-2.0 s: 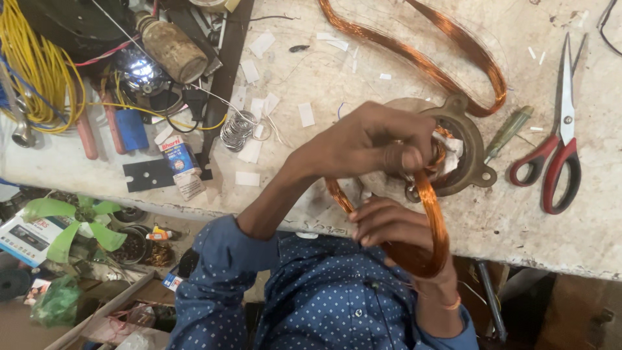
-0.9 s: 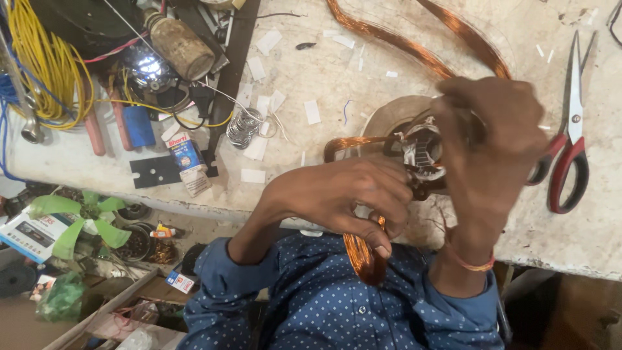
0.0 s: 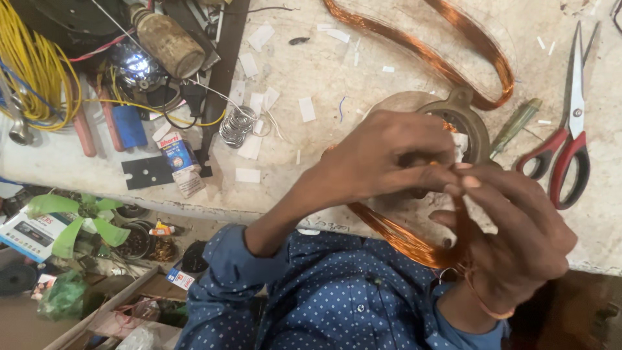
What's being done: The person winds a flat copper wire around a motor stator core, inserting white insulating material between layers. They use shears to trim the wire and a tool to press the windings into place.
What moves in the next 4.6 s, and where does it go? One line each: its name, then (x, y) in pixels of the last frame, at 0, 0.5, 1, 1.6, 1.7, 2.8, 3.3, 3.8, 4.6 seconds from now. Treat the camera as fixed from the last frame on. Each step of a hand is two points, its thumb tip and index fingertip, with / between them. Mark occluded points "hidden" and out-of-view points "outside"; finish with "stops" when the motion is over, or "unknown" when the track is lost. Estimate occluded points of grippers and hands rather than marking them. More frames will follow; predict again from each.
copper wire coil: (413, 243) (427, 232) (428, 223) (428, 226) (423, 224) (382, 217) (368, 210) (372, 204) (363, 193)
motor stator in round metal housing: (449, 142) (449, 142) (449, 142) (449, 142) (449, 142) (422, 152) (420, 146) (426, 141) (416, 140)
left hand: (453, 187)/(439, 171) (442, 153)/(452, 140) (430, 142)/(436, 134) (436, 144)/(452, 131) (431, 140)/(448, 134) (392, 156)/(391, 158) (406, 138)/(405, 130) (395, 126)/(399, 119) (383, 122)/(392, 113)
right hand: (439, 206)/(463, 179) (491, 173)/(496, 160) (470, 146)/(469, 148) (456, 145)/(464, 144) (457, 152)/(475, 140) (453, 172)/(473, 143) (455, 157)/(460, 138) (456, 164)/(451, 150) (451, 160)/(447, 156)

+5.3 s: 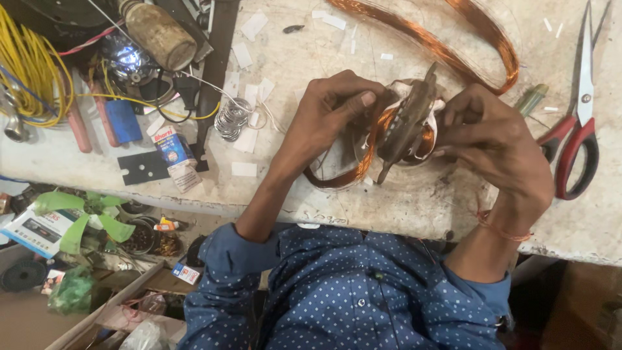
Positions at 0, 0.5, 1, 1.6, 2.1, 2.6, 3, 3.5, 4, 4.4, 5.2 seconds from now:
copper wire coil: (355, 171) (364, 166) (332, 151) (315, 150) (330, 148) (314, 132) (303, 127) (280, 122) (287, 123) (282, 124) (293, 126)
motor stator in round metal housing: (408, 124) (407, 126) (396, 126) (396, 125) (400, 127) (398, 123) stops
left hand: (374, 99)/(383, 93) (366, 94)/(378, 97) (323, 82)/(336, 101) (305, 96)/(323, 108) (319, 88)/(334, 108) (302, 64)/(313, 89) (297, 63)/(313, 89) (284, 61)/(297, 83) (284, 62)/(298, 87) (282, 66)/(295, 89) (287, 66)/(300, 96)
right hand: (437, 148)/(433, 146) (421, 149)/(428, 144) (384, 202)/(399, 131) (377, 168)/(404, 118) (421, 162)/(415, 139) (415, 166)/(413, 135) (379, 173)/(394, 146) (390, 166)/(407, 141) (397, 160)/(423, 151) (414, 150)/(416, 133) (408, 149)/(413, 141)

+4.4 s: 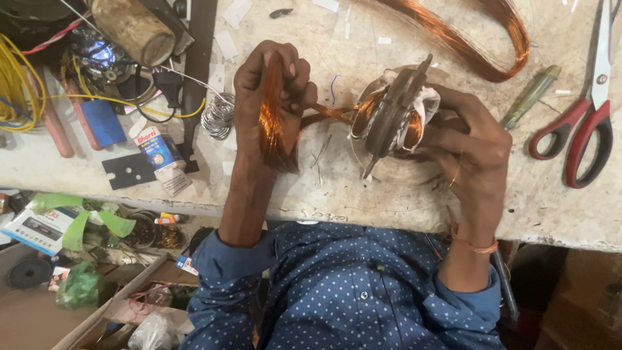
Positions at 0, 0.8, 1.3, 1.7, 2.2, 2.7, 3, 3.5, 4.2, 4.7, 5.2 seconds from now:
copper wire coil: (273, 122) (285, 124) (287, 125) (303, 130) (417, 202) (397, 202) (410, 200) (391, 195) (387, 197) (396, 200) (394, 201)
motor stator in round metal housing: (395, 114) (395, 115) (399, 113) (402, 115) (416, 121) (423, 116) (443, 119) stops
left hand: (270, 58)/(285, 83) (275, 57)/(292, 90) (275, 58)/(296, 80) (289, 61)/(310, 91) (408, 122)/(416, 128) (391, 130)/(400, 134) (394, 119)/(400, 127) (418, 121)/(410, 110) (406, 117)/(403, 103) (405, 119)/(416, 105) (398, 119)/(408, 106)
right hand: (416, 142)/(419, 125) (410, 141)/(415, 133) (420, 131)/(427, 126) (414, 146)/(422, 130) (433, 152)/(478, 76) (412, 140)/(448, 70) (446, 161)/(471, 81) (462, 180)/(472, 101) (499, 129)/(472, 126) (495, 192)/(484, 176) (520, 191)/(518, 172)

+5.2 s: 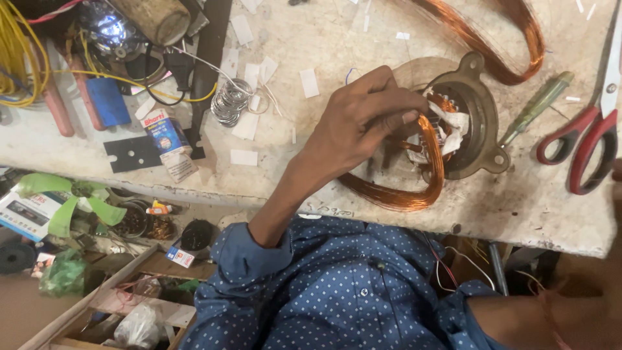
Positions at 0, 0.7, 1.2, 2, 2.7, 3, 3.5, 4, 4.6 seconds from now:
copper wire coil: (403, 198) (405, 197) (405, 198) (396, 194) (398, 192) (400, 188) (399, 184) (399, 180) (399, 176)
motor stator in round metal housing: (457, 122) (460, 124) (460, 122) (465, 121) (467, 118) stops
small grey-white rag: hidden (519, 222) (504, 210) (481, 194) (477, 196) (476, 197) (478, 200) (480, 201) (486, 199)
left hand: (413, 116)/(423, 104) (415, 119)/(430, 103) (416, 118)/(431, 104) (409, 115)/(427, 104) (423, 130)/(424, 110) (425, 124)/(429, 110) (417, 129)/(430, 105) (426, 132)/(434, 104) (426, 126)/(437, 101)
right hand: (528, 195)/(527, 176) (511, 214)/(522, 197) (503, 143)/(525, 125) (502, 128)/(479, 120) (519, 132)/(486, 133) (518, 133)/(489, 141) (521, 133)/(492, 133) (503, 134)/(475, 124) (476, 153)/(471, 130)

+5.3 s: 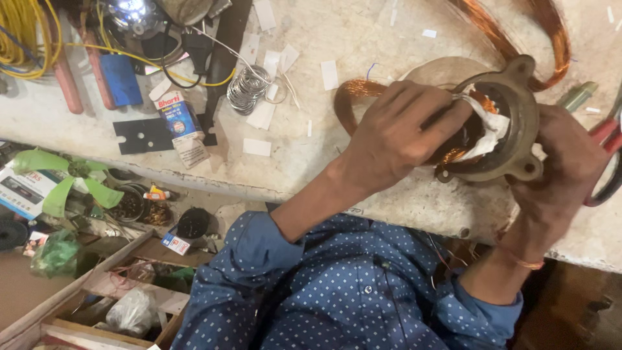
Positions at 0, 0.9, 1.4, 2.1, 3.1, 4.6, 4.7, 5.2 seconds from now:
copper wire coil: (362, 92) (426, 178) (359, 132) (422, 170) (441, 170) (360, 119) (358, 118) (397, 164)
motor stator in round metal housing: (492, 125) (501, 132) (493, 136) (494, 135) (516, 136) (503, 137) (498, 136) (468, 125)
small grey-white rag: (496, 202) (487, 212) (472, 206) (465, 211) (476, 211) (475, 206) (474, 206) (473, 200)
left hand: (452, 127)/(466, 104) (454, 142)/(466, 115) (465, 149)/(475, 125) (449, 133)/(460, 110) (478, 124)/(478, 114) (462, 118)/(482, 121) (461, 112)/(470, 112) (433, 120)/(425, 110)
right hand: (496, 134)/(516, 125) (509, 129)/(516, 142) (486, 139)/(506, 125) (490, 114)/(516, 101) (534, 124)/(535, 96) (525, 116)/(522, 96) (497, 113)/(512, 98) (459, 118)/(480, 89)

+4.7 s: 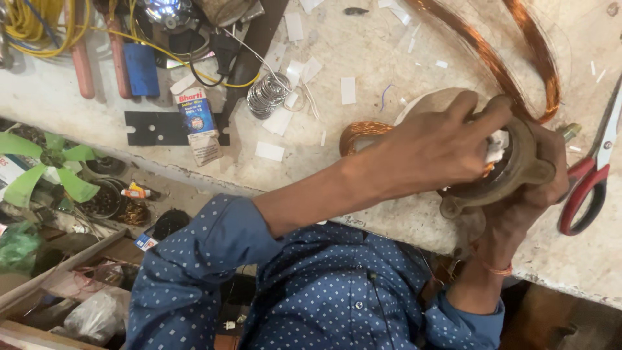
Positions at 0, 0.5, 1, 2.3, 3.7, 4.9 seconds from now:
copper wire coil: (364, 132) (402, 180) (398, 182) (403, 179) (351, 155) (349, 153)
motor stator in round metal housing: (496, 162) (470, 150) (472, 150) (468, 147) (485, 154) (475, 158)
left hand: (462, 137)/(470, 138) (439, 141)/(433, 132) (437, 136)/(439, 127) (434, 138)/(435, 129) (437, 150)/(442, 136) (421, 157)/(431, 141)
right hand: (497, 141)/(511, 129) (460, 142)/(482, 118) (461, 146)/(485, 121) (455, 141)/(477, 117) (471, 154)/(496, 132) (469, 156)/(492, 131)

